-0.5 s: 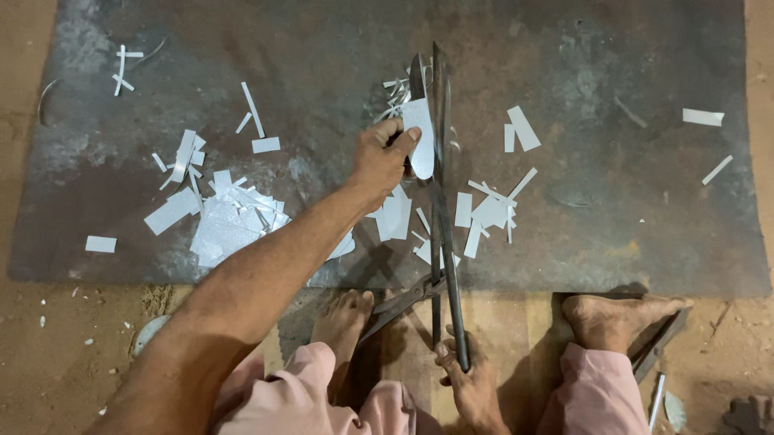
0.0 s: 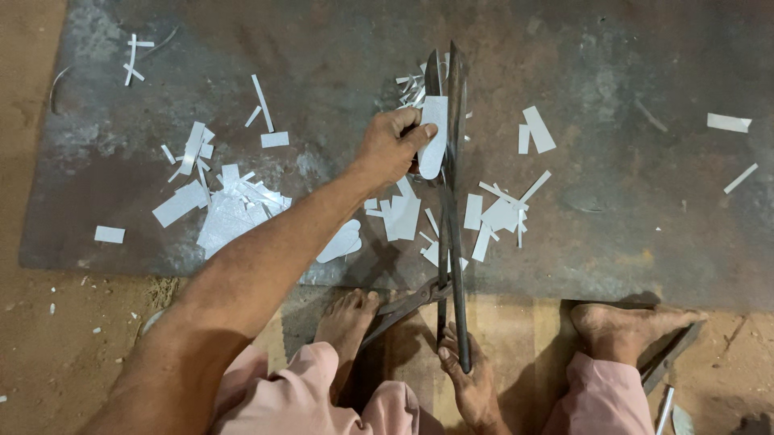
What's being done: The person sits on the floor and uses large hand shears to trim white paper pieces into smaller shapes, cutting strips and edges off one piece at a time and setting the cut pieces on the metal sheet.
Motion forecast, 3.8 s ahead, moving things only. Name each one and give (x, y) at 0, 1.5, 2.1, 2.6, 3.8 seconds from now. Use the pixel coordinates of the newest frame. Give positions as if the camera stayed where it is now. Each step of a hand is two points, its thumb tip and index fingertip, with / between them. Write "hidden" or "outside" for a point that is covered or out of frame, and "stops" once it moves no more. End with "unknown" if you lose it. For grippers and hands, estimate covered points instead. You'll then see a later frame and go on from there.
white paper piece with rounded end: (433, 137) (431, 158) (429, 150) (425, 139) (434, 151)
left hand: (434, 129)/(432, 139) (431, 150)/(434, 153) (429, 152)/(433, 149) (420, 141)/(424, 138) (430, 158)/(434, 147)
right hand: (440, 347)/(450, 328) (448, 345)/(459, 323) (442, 347)/(455, 319) (442, 349)/(449, 320) (454, 361)/(456, 386)

